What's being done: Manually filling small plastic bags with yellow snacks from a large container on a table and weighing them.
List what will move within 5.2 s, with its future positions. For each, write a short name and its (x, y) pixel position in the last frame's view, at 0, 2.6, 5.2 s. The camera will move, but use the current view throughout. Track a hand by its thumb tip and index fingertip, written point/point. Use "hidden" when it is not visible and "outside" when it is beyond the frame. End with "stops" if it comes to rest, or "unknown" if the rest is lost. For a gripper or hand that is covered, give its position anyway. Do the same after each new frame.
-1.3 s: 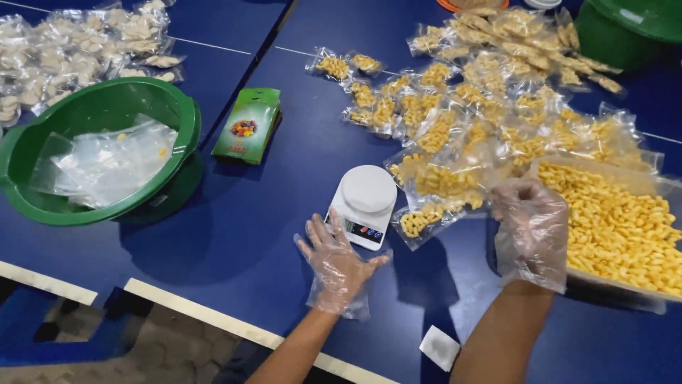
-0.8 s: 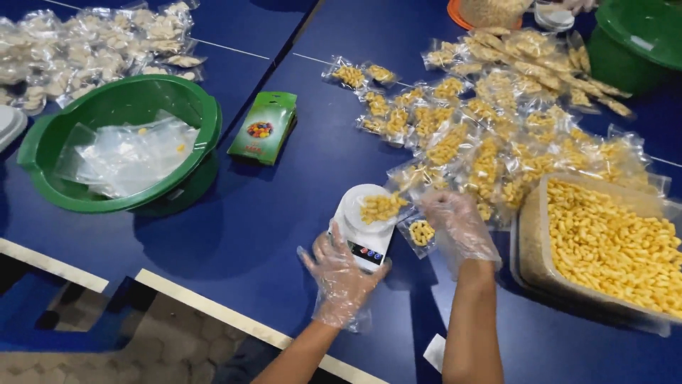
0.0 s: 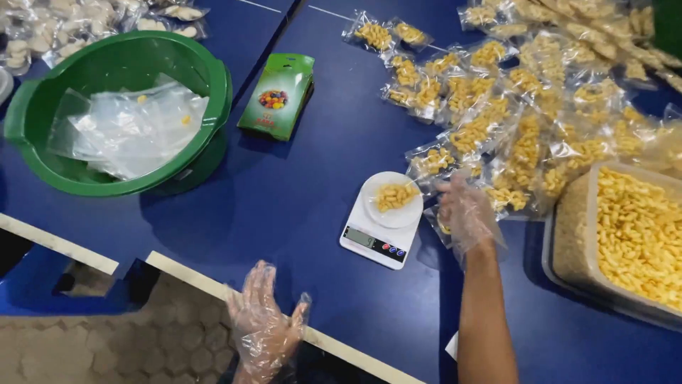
filled clear bag of yellow snacks: (394, 196) (499, 262) hidden
left hand: (305, 296)/(272, 269) (580, 319)/(568, 278) (95, 66)/(86, 77)
right hand: (453, 172)/(437, 189) (622, 345)/(657, 325) (479, 289)/(496, 294)

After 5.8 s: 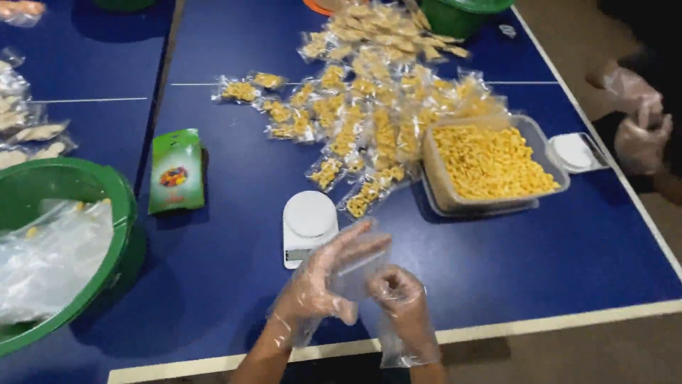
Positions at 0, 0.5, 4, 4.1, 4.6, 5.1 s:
small clear plastic bag: (358, 273) (409, 295) (411, 258) (411, 260) (411, 265) (401, 277)
left hand: (346, 321)/(368, 222) (415, 310)/(427, 272) (424, 254)/(423, 252) (426, 253)/(423, 253) (419, 262)/(423, 259) (402, 282)/(413, 272)
right hand: (370, 282)/(374, 290) (437, 318)/(445, 310) (469, 185)/(463, 176) (478, 145)/(473, 158) (503, 143)/(506, 141) (501, 156)/(497, 146)

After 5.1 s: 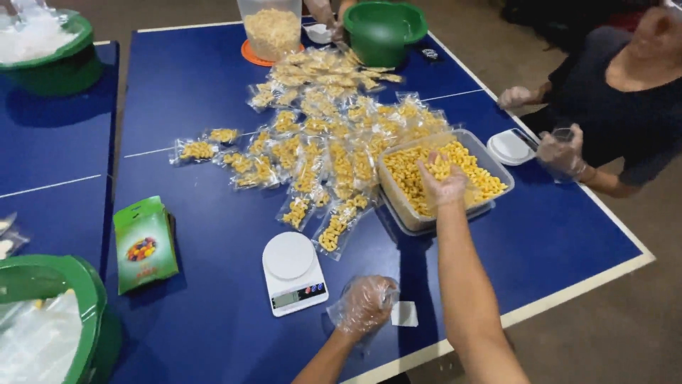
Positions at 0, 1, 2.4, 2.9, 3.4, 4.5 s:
small clear plastic bag: (386, 298) (383, 306) (381, 309) stops
handful of yellow snacks: (439, 167) (411, 304) (406, 311) (395, 317) (409, 319) (416, 316)
left hand: (388, 302)/(396, 290) (398, 310)/(390, 296) (400, 313)/(385, 306) (398, 313)/(387, 302) (401, 312)/(385, 308) (399, 318)/(389, 307)
right hand: (449, 164)/(444, 156) (404, 286)/(398, 278) (402, 288)/(391, 291) (381, 300)/(376, 304) (400, 296)/(386, 301) (409, 286)/(392, 296)

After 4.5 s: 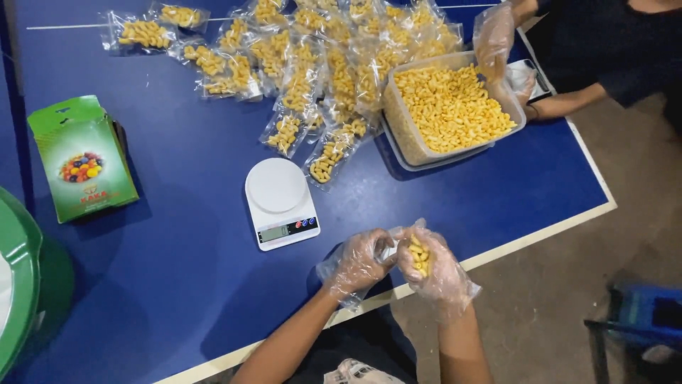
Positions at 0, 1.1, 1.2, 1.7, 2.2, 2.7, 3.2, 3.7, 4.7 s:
handful of yellow snacks: (420, 257) (417, 256) (418, 259) (410, 268) (411, 274) (422, 252) (408, 256) (408, 256) (410, 263)
right hand: (417, 227)/(396, 235) (410, 233)/(389, 233) (409, 241)/(387, 233) (392, 243)/(378, 242) (390, 247)/(377, 243) (416, 229)/(404, 226) (399, 238)/(391, 227) (402, 236)/(391, 235) (399, 254)/(394, 242)

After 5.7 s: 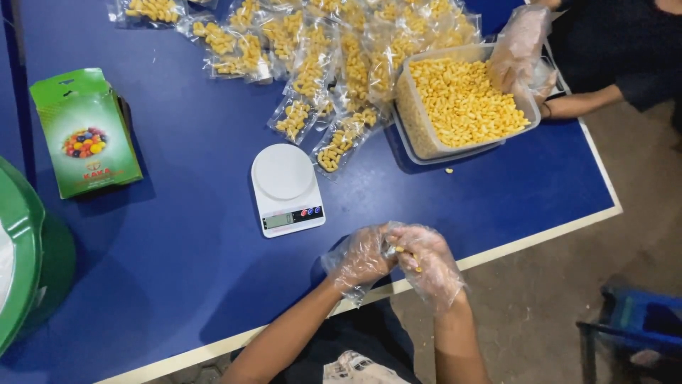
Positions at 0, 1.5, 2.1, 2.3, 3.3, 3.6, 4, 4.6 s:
handful of yellow snacks: (408, 257) (424, 254) (419, 251) (420, 254) (416, 251) (414, 254) (419, 254) (421, 253)
right hand: (402, 240)/(391, 232) (427, 240)/(405, 224) (418, 237)/(403, 223) (417, 241)/(401, 225) (415, 239)/(397, 230) (405, 249)/(397, 235) (420, 245)/(399, 227) (431, 242)/(411, 212)

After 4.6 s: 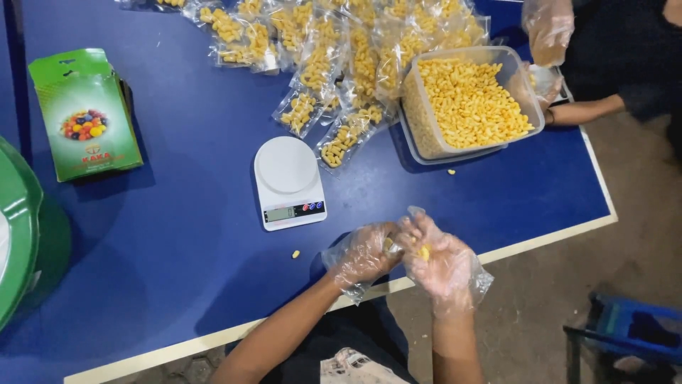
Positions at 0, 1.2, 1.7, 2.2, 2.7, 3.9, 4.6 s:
small clear plastic bag: (390, 245) (392, 246) (393, 244) (393, 243) (391, 245) (336, 244) (255, 274)
left hand: (405, 241)/(400, 240) (411, 249)/(399, 238) (405, 248)/(395, 244) (408, 247)/(400, 235) (406, 249)/(402, 234) (365, 254)/(355, 234) (286, 266)/(265, 259)
right hand: (434, 243)/(415, 212) (408, 240)/(404, 225) (405, 244)/(403, 231) (411, 237)/(404, 213) (415, 251)/(404, 217) (387, 239)/(387, 229) (317, 257)/(313, 253)

